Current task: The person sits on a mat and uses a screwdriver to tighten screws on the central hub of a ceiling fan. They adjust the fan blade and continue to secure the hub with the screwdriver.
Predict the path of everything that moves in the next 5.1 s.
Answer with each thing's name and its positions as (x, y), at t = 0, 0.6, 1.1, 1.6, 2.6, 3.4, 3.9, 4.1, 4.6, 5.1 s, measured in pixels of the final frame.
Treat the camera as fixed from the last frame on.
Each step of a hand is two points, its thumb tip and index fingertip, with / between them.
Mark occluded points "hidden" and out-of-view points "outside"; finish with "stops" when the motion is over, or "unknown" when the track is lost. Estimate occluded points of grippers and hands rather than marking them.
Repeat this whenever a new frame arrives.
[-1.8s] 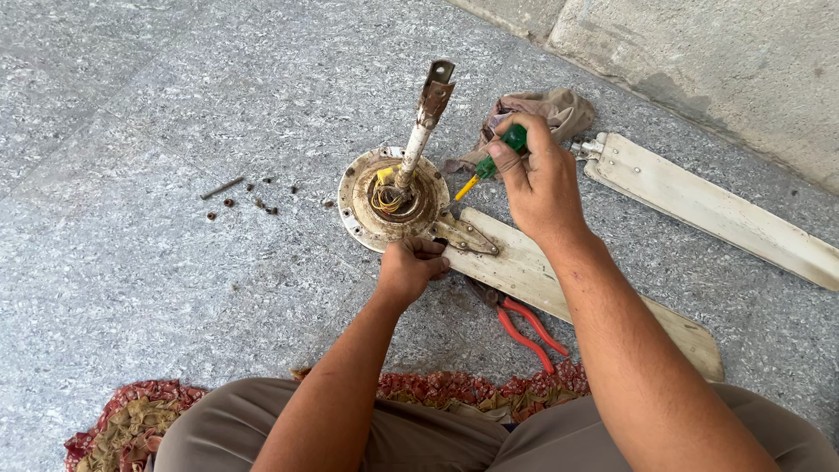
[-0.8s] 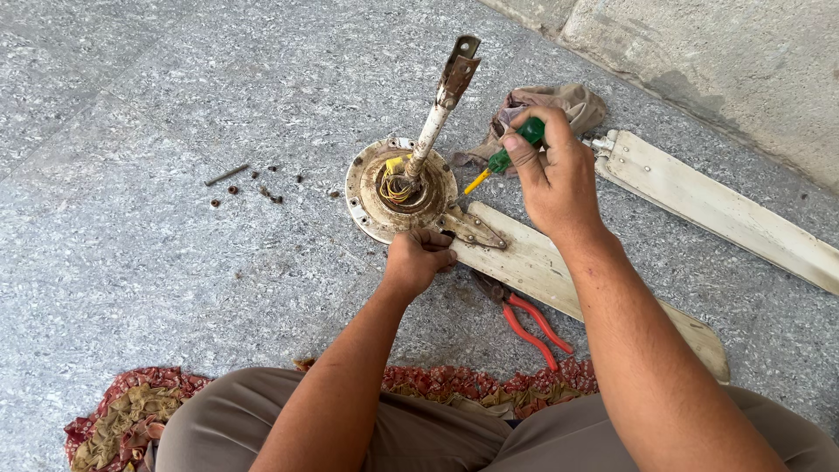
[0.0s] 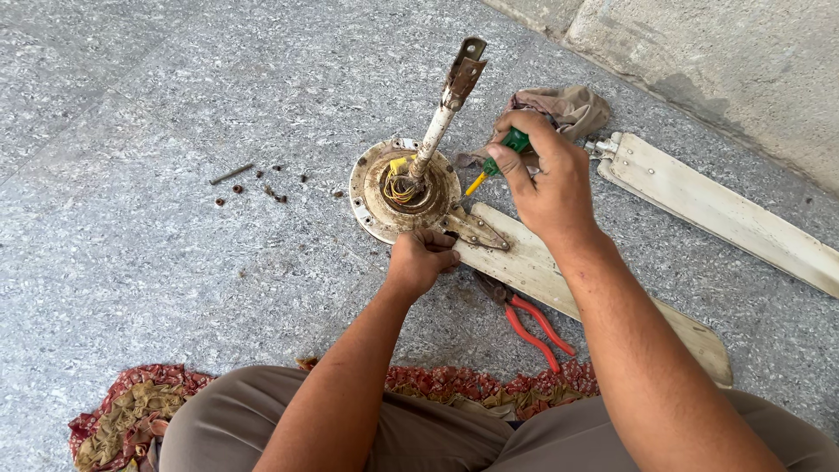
cream fan blade with bracket: (587, 287) (585, 287) (586, 289) (584, 282) (584, 278) (578, 270) stops
right hand: (489, 148)/(496, 130) (482, 148)/(489, 133) (496, 145)/(498, 119) (501, 140)/(503, 124) (498, 142)/(504, 122) (481, 149)/(477, 117) (472, 140)/(480, 130) (479, 139)/(482, 121) (481, 147)/(479, 125) (490, 145)/(489, 127)

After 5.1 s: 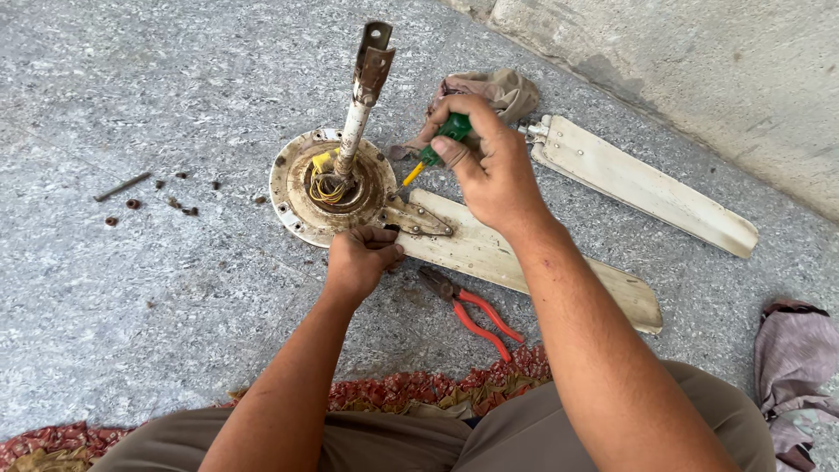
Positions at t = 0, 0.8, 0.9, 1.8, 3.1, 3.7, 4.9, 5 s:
right hand: (432, 141)/(430, 122) (413, 144)/(419, 126) (414, 136)/(425, 120) (409, 138)/(415, 126) (405, 152)/(394, 119) (406, 142)/(402, 120) (402, 145)/(413, 122) (401, 148)/(410, 121)

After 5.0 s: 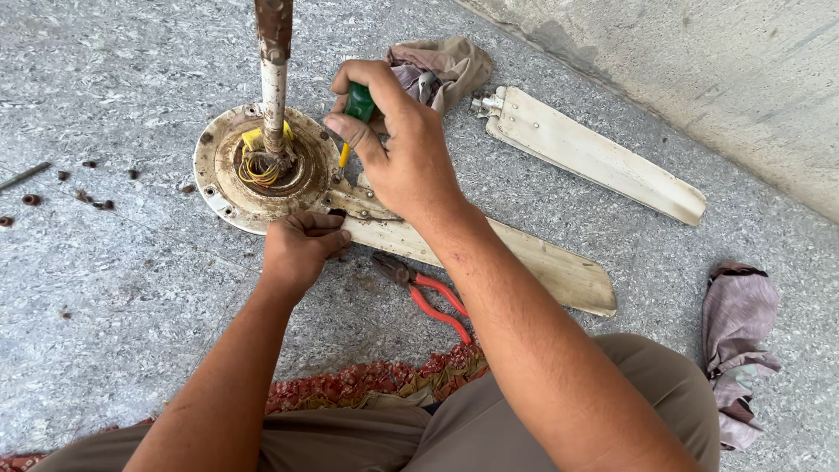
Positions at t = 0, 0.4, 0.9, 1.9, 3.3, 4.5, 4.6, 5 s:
green and yellow screwdriver: (350, 134) (341, 136) (356, 127) (359, 125) (352, 137) (400, 113) (414, 111) (437, 137)
left hand: (347, 235)/(342, 223) (347, 235)/(342, 224) (349, 234)/(344, 224) (346, 235)/(341, 225) (345, 234)/(339, 223) (340, 235)/(335, 224) (340, 234)/(335, 223) (332, 225)/(328, 217)
right hand: (326, 123)/(334, 91) (328, 123)/(312, 71) (341, 110)/(336, 56) (364, 104)/(351, 71) (362, 127)/(344, 108) (404, 83)/(425, 69) (430, 80)/(450, 69) (472, 122)/(486, 122)

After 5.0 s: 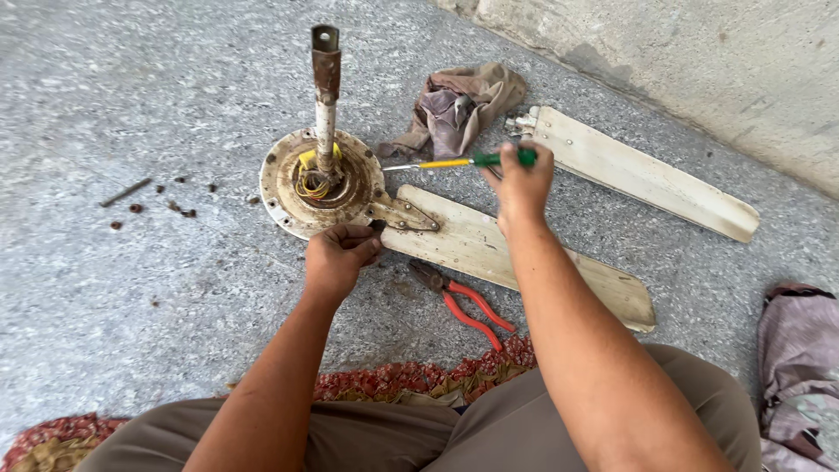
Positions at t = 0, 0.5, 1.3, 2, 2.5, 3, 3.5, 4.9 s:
green and yellow screwdriver: (472, 161) (467, 178) (483, 189) stops
cream fan blade with bracket: (511, 256) (532, 267) stops
small dark screw: (212, 187) (212, 187) (212, 187) (212, 187) (236, 190) (258, 193) (376, 195) (429, 192)
left hand: (376, 240)/(374, 234) (358, 241)/(352, 235) (294, 219)/(289, 218) (258, 216)/(252, 205) (253, 211)/(252, 203) (289, 200)/(288, 193) (368, 203)/(370, 198) (363, 216)/(366, 212)
right hand: (505, 147)/(520, 146) (495, 173)/(512, 161) (369, 213)/(369, 207) (276, 203)/(270, 184) (269, 201)/(265, 198) (298, 192)/(294, 180) (381, 195)/(377, 188) (419, 191)/(412, 187)

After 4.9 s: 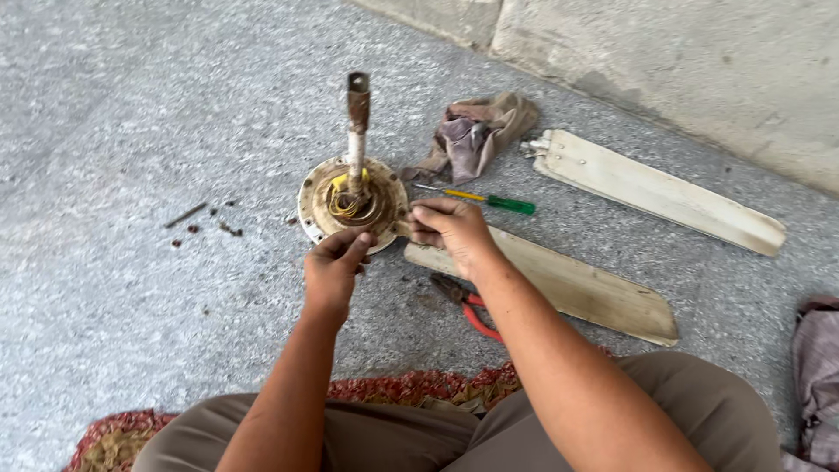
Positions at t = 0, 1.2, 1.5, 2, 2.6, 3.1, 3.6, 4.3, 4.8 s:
green and yellow screwdriver: (482, 198) (482, 198) (482, 198) (482, 198) (482, 198) (482, 198) (474, 194) (392, 196) (385, 199)
ceiling fan motor hub with downrod: (353, 202) (335, 206) (334, 206) (335, 206) (336, 207) (336, 203) (335, 198) (337, 206) (340, 206)
small dark screw: (409, 214) (372, 237) (370, 237) (370, 237) hidden hidden hidden hidden hidden
left hand: (365, 236)/(370, 232) (385, 247)/(382, 234) (385, 245)/(383, 233) (386, 247)/(384, 233) (387, 250)/(390, 234) (386, 245)/(388, 232) (381, 240)/(376, 222) (392, 238)/(368, 193) (388, 225)/(365, 196)
right hand: (419, 211)/(414, 208) (395, 240)/(391, 230) (394, 239)/(393, 230) (394, 240)/(393, 230) (401, 228)/(400, 215) (445, 211)/(444, 197) (496, 206)/(494, 191) (423, 199)/(416, 188) (444, 196)/(426, 178)

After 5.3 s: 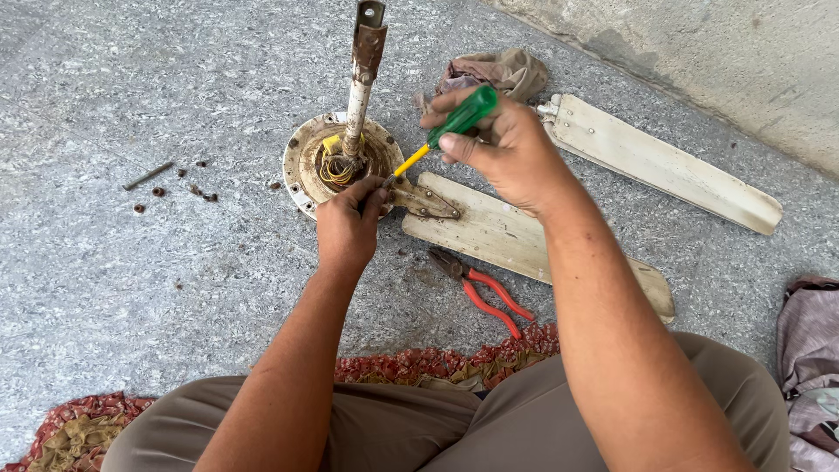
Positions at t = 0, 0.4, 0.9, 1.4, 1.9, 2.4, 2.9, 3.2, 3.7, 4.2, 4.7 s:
green and yellow screwdriver: (437, 139) (452, 128) (451, 138) (445, 142) (440, 146) (436, 147) (429, 151) (421, 157) (407, 167) (419, 158) (419, 156)
small dark screw: (387, 185) (386, 187) (389, 192) (391, 196) (393, 201) (394, 203) (395, 204) (393, 201) hidden hidden hidden
left hand: (384, 191)/(383, 181) (383, 192)/(382, 181) (374, 199)/(371, 189) (377, 201)/(373, 190) (387, 208)/(383, 197) (390, 212)/(388, 202) (390, 214)/(386, 204) (390, 210)/(387, 198) (393, 204)/(390, 190) (389, 211)/(385, 204) (383, 211)/(382, 203)
right hand: (442, 141)/(435, 113) (454, 124)/(445, 112) (449, 137)/(448, 123) (443, 137)/(446, 126) (434, 142)/(444, 137) (432, 141)/(444, 138) (423, 145)/(435, 144) (407, 155)/(434, 149) (386, 173)/(423, 158) (401, 155)/(431, 160) (402, 151)/(428, 159)

